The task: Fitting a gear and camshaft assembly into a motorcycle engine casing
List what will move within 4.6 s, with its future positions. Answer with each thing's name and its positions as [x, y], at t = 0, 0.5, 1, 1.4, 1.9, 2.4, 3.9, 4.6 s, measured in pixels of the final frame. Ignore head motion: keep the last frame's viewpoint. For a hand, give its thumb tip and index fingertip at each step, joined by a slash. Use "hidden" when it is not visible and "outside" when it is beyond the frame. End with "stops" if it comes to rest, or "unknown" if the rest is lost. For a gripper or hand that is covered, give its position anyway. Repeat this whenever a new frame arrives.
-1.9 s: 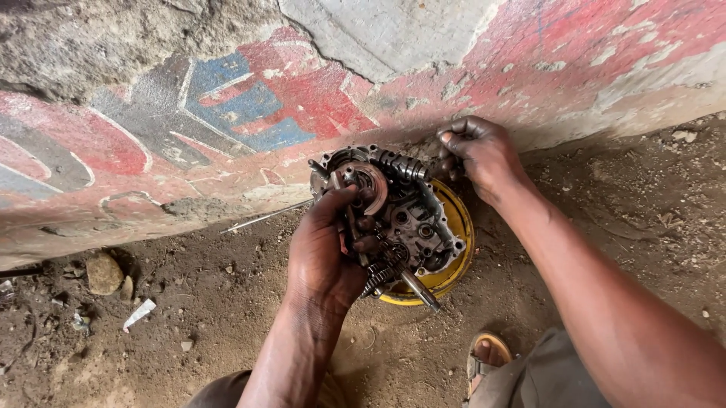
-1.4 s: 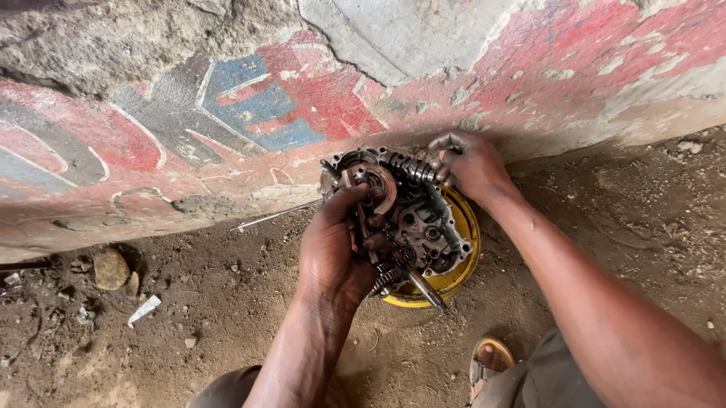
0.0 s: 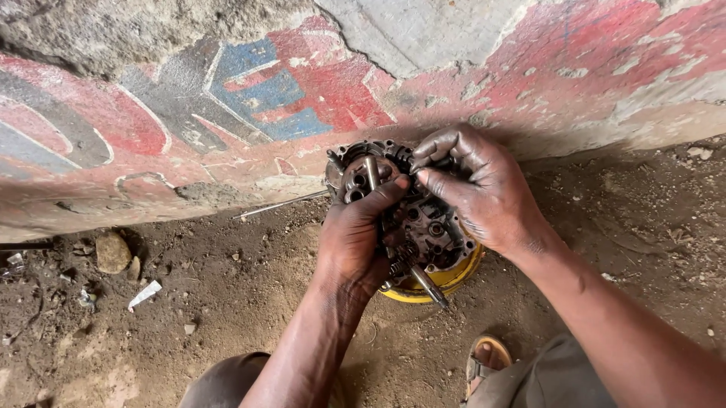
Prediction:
left hand: [410, 185]/[386, 174] [411, 184]/[387, 171] [409, 185]/[383, 166] [411, 184]/[389, 171] [407, 183]/[393, 189] [403, 184]/[394, 183] [399, 187]/[377, 185] [400, 190]/[376, 188]
right hand: [420, 173]/[416, 155] [423, 177]/[421, 158] [425, 179]/[423, 152] [425, 177]/[426, 162] [423, 177]/[426, 162] [426, 179]/[425, 154] [451, 159]/[445, 155] [448, 169]/[448, 162]

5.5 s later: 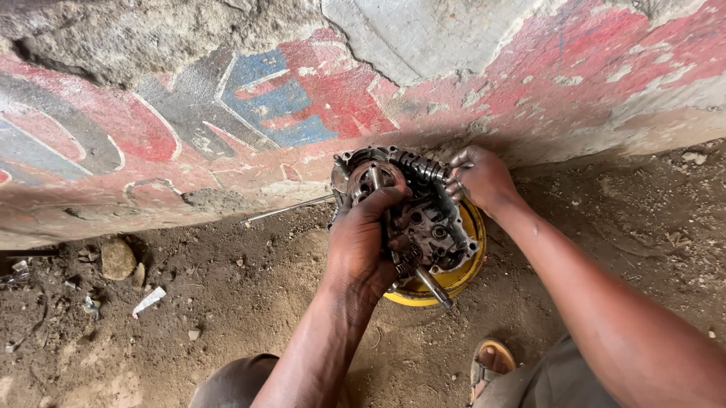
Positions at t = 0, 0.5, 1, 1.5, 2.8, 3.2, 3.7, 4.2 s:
grooved steel shift drum (camshaft-like cylinder): [424, 168] [424, 168] [424, 164] [438, 147] [431, 241] [386, 244] [365, 245] [363, 243]
steel rod with shift forks: [379, 202] [381, 202] [381, 203] [369, 201] [394, 242] hidden hidden hidden
left hand: [405, 191]/[381, 188] [406, 193]/[385, 190] [406, 193]/[385, 191] [390, 186]/[372, 184] [372, 176]/[395, 184] [377, 185]/[400, 185] [368, 176]/[395, 172] [357, 174]/[372, 177]
right hand: [454, 169]/[453, 165] [438, 170]/[446, 159] [416, 176]/[436, 157] [447, 142]/[442, 147] [412, 238]/[409, 184] [398, 278]/[393, 220] [393, 277]/[389, 232] [392, 275]/[388, 234]

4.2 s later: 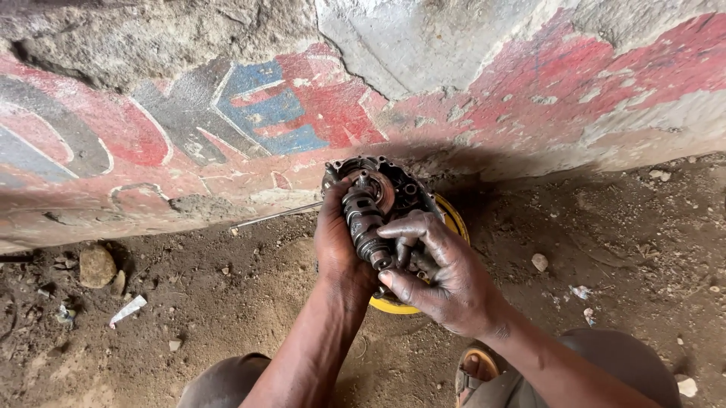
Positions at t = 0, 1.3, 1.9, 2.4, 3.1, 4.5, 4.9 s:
grooved steel shift drum (camshaft-like cylinder): [366, 229] [360, 222] [363, 223] [374, 228] [484, 171] [452, 213] [442, 224]
steel rod with shift forks: hidden hidden hidden hidden [375, 214] [406, 223] [407, 227]
left hand: [350, 180]/[365, 184] [336, 173]/[344, 180] [341, 168]/[345, 176] [353, 173]/[351, 187] [389, 190]/[381, 198] [390, 188]/[419, 199] [407, 192]/[424, 207]
right hand: [384, 275]/[380, 236] [384, 268]/[386, 235] [385, 269]/[390, 234] [389, 224]/[380, 215] [500, 150]/[477, 153] [447, 175]/[440, 177] [438, 187]/[433, 185]

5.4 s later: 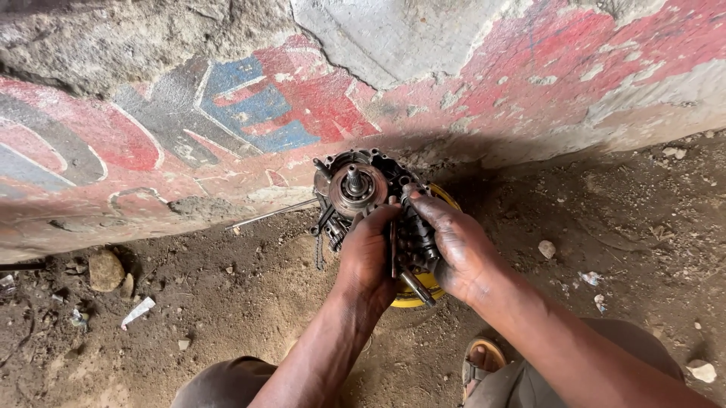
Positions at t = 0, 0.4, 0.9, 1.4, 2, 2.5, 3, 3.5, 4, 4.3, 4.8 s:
grooved steel shift drum (camshaft-like cylinder): [419, 229] [423, 225] [473, 187] [485, 208] [473, 232] [466, 232] stops
steel rod with shift forks: [394, 235] [395, 233] [389, 225] [387, 231] [394, 235] [397, 237] [406, 240] [407, 242] [406, 240] [408, 242] [407, 246]
left hand: [411, 202]/[396, 204] [413, 203]/[398, 207] [386, 199]/[389, 203] [390, 207]/[381, 208] [412, 210]/[388, 214] [413, 214]/[387, 215] [423, 218]/[399, 216] [422, 220]/[399, 218] [416, 220]/[396, 218] [419, 222]/[399, 220] [418, 226]/[402, 227]
right hand: [405, 191]/[404, 192] [406, 186]/[404, 189] [464, 156]/[468, 156] [474, 174]/[479, 176] [463, 236]/[474, 220] [467, 243]/[465, 209] [462, 236]/[469, 208] [456, 230]/[469, 202] [464, 232]/[470, 205] [458, 231]/[467, 204] [458, 193]/[473, 186]

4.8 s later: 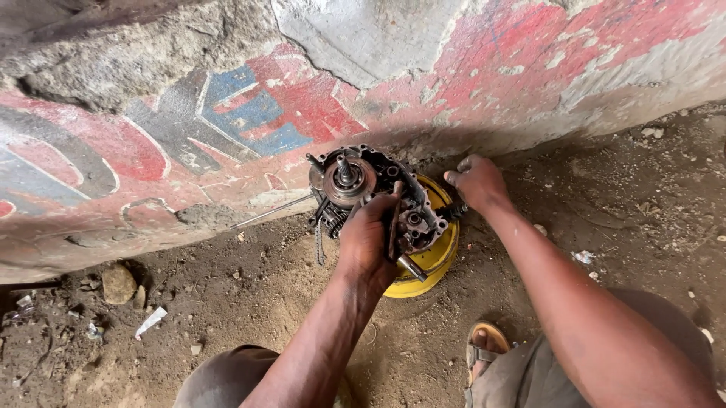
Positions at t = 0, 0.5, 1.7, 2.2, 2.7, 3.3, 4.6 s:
steel rod with shift forks: [395, 220] [412, 214] [377, 196] [373, 196] stops
left hand: [402, 200]/[388, 204] [405, 178]/[407, 191] [389, 177]/[376, 178] [386, 174]/[373, 176] stops
right hand: [444, 178]/[457, 172] [422, 177]/[419, 174] [389, 212]/[392, 217] [379, 210]/[386, 214] [377, 210]/[387, 215] [378, 213]/[386, 217] [383, 217]/[390, 217]

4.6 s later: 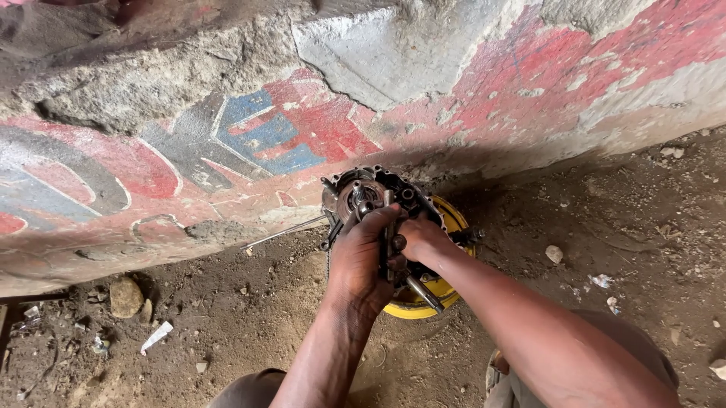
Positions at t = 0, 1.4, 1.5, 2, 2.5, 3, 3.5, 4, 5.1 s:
steel rod with shift forks: [385, 230] [358, 218] [358, 218] [366, 220] [343, 214] [373, 221] [377, 224] [371, 218] [400, 216]
small metal pin: hidden hidden hidden hidden [409, 197] [424, 209] [420, 217] hidden hidden
left hand: [399, 208]/[385, 208] [369, 199]/[360, 200] [369, 199]/[360, 199] [376, 204]/[365, 203] [346, 190]/[341, 191] [376, 199]/[374, 201] [379, 194]/[382, 202] [348, 179]/[378, 190] [392, 187]/[386, 189]
right hand: [394, 241]/[401, 239] [408, 235]/[409, 243] [406, 241]/[407, 248] [405, 234]/[408, 244] [406, 204]/[404, 202] [435, 209]/[423, 200] [429, 217]/[415, 208] [421, 240]/[410, 241] [429, 184]/[427, 188]

